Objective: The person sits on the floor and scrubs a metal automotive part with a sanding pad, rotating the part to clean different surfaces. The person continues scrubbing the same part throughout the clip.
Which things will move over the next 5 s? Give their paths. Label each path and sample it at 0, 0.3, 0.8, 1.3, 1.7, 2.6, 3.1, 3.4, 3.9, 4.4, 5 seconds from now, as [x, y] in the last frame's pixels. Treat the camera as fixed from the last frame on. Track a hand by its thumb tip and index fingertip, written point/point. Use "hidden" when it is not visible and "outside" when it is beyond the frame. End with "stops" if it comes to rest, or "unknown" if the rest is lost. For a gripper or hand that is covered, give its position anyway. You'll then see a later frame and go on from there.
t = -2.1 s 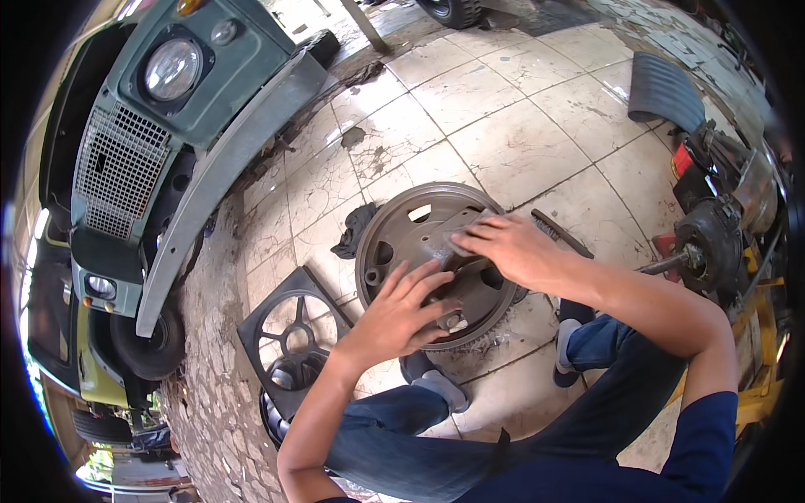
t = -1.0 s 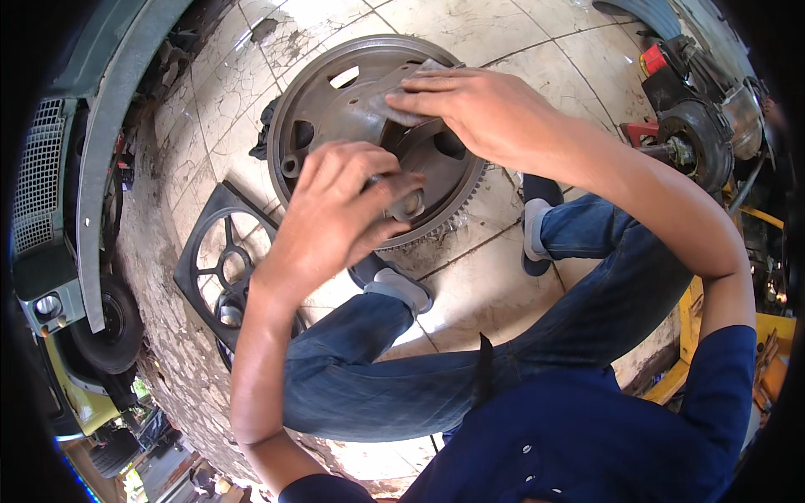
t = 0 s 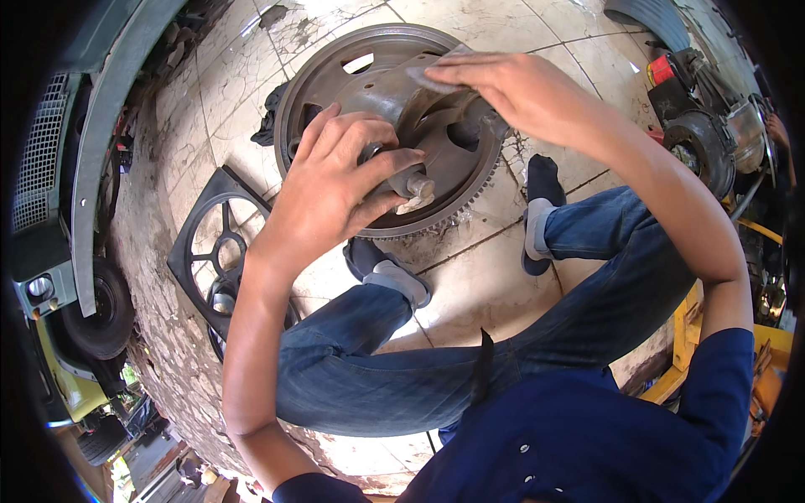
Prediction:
gray sanding pad: [436, 77] [434, 77] [447, 71] [431, 72] [450, 57] [423, 85] [435, 68] [445, 62] [420, 88] [440, 62] [439, 64]
left hand: [392, 203]/[413, 159] [390, 204]/[411, 157] [382, 197]/[397, 147] [389, 198]/[398, 146] [390, 196]/[399, 144] [384, 196]/[395, 141] [342, 128]/[348, 111] [335, 118]/[347, 103] stops
right hand: [478, 77]/[431, 69] [476, 83]/[430, 73] [483, 86]/[434, 73] [468, 80]/[422, 73] [484, 72]/[441, 60] [468, 89]/[416, 78] [463, 87]/[420, 79] [478, 75]/[438, 65] [457, 99]/[404, 92] [474, 73]/[426, 65] [473, 79]/[424, 70]

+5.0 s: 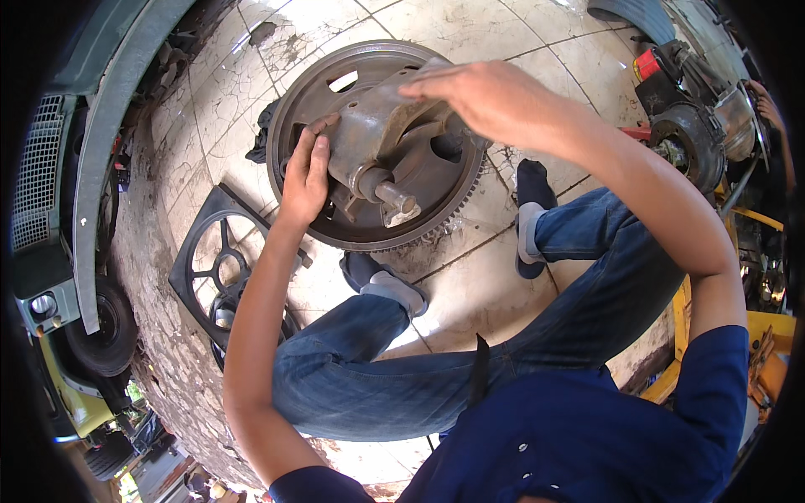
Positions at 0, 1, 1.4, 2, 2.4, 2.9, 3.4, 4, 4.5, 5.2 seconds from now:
gray sanding pad: [419, 79] [395, 95] [417, 79] [400, 87] [420, 71] [390, 109] [425, 70] [413, 91] [392, 106] [393, 105]
right hand: [453, 92]/[405, 86] [422, 106]/[375, 106] [442, 83]/[406, 81] [430, 120]/[391, 97] [435, 121]/[417, 74] [420, 160]/[394, 107] [444, 114]/[424, 67] [425, 140]/[401, 92] [417, 131]/[380, 106] [415, 130]/[383, 105]

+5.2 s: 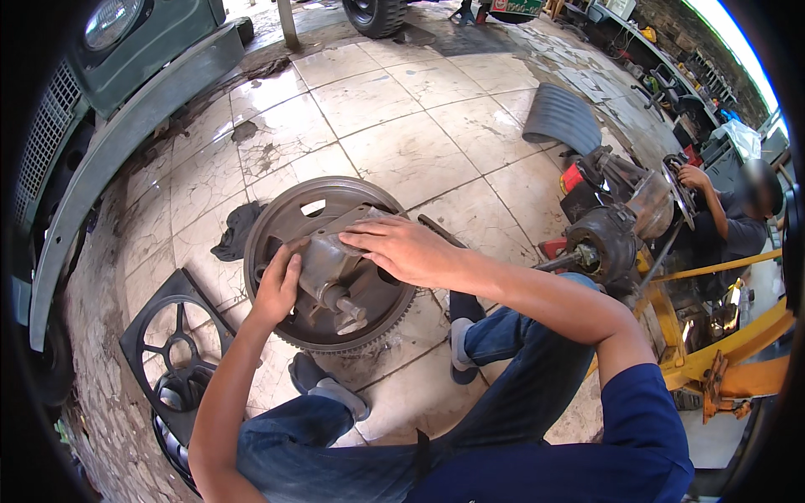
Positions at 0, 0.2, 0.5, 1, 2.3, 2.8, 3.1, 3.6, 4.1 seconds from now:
gray sanding pad: [351, 236] [349, 240] [350, 243] [363, 226] [364, 228] [367, 218] [372, 213] [347, 239] [377, 211]
left hand: [296, 257]/[303, 242] [297, 258]/[304, 242] [299, 254]/[307, 240] [303, 260]/[304, 242] [344, 325]/[347, 282] [339, 322]/[339, 278] [339, 320]/[347, 281] [307, 265]/[318, 255] [302, 263]/[312, 247]
right hand: [366, 258]/[343, 236] [368, 255]/[344, 238] [376, 259]/[348, 245] [380, 241]/[355, 225] [376, 245]/[358, 228] [370, 235]/[359, 221] [374, 231]/[367, 217] [366, 254]/[348, 236] [382, 227]/[376, 220]

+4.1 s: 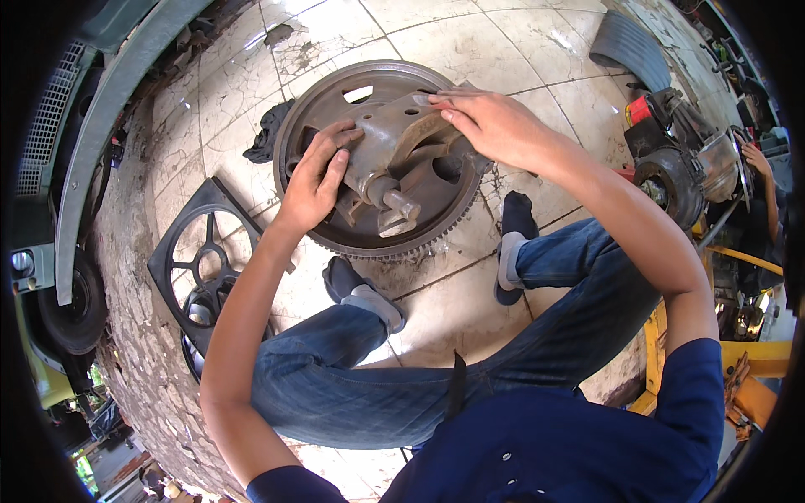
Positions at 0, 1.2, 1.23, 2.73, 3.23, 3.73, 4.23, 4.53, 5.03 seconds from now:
gray sanding pad: [438, 97] [420, 114] [428, 109] [441, 102] [422, 106] [421, 90] [415, 98] [430, 95] [403, 114]
left hand: [343, 153]/[356, 135] [343, 157]/[357, 140] [344, 157]/[357, 139] [339, 138]/[349, 122] [400, 85]/[404, 90] [380, 89]/[391, 84] [298, 100]/[299, 84] [301, 120]/[278, 114] [303, 119]/[280, 111]
right hand: [444, 115]/[435, 107] [433, 131]/[414, 120] [436, 126]/[419, 117] [431, 123]/[424, 111] [424, 132]/[416, 118] [426, 119]/[412, 105] [420, 128]/[404, 109] [424, 122]/[414, 107] [402, 142]/[388, 132]

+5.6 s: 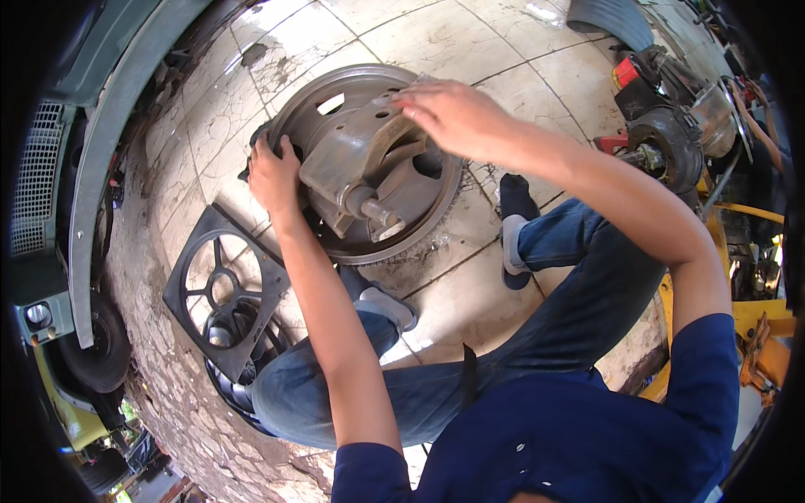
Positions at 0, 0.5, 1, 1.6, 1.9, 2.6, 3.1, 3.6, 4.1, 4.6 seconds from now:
gray sanding pad: [410, 93] [378, 122] [400, 97] [375, 122] [365, 133] [368, 134] [410, 93] [388, 116] [396, 103] [388, 109]
left hand: [284, 138]/[262, 133] [285, 137]/[263, 134] [220, 190]/[234, 172] [247, 149]/[238, 146] [281, 163]/[273, 143] [300, 171]/[295, 160] [300, 181]/[294, 164] [295, 193]/[286, 168] [286, 192]/[275, 168] [394, 243]/[404, 201]
right hand: [400, 123]/[388, 113] [389, 144]/[373, 134] [400, 124]/[388, 115] [392, 138]/[372, 132] [381, 146]/[367, 133] [389, 146]/[364, 133] [415, 107]/[410, 101] [398, 126]/[386, 118] [402, 122]/[396, 115] [400, 121]/[386, 116]

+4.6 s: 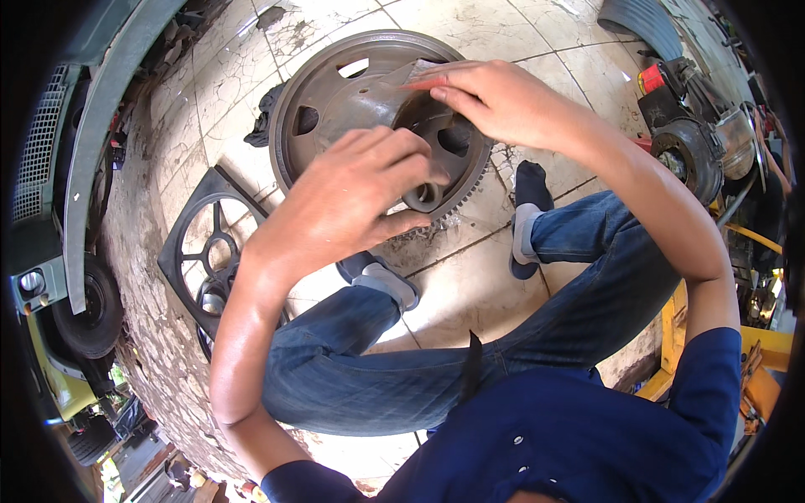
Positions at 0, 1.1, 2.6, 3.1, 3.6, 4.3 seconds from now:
gray sanding pad: [421, 75] [430, 72] [439, 66] [402, 85] [415, 77] [449, 63]
left hand: [415, 220]/[434, 175] [390, 214]/[411, 169] [410, 208]/[419, 179] [397, 184]/[409, 153] [390, 149]/[386, 99] [373, 142]/[378, 110]
right hand: [434, 89]/[417, 84] [433, 95]/[427, 90] [446, 82]/[434, 76] [436, 100]/[423, 83] [436, 94]/[421, 83] [442, 86]/[433, 79]

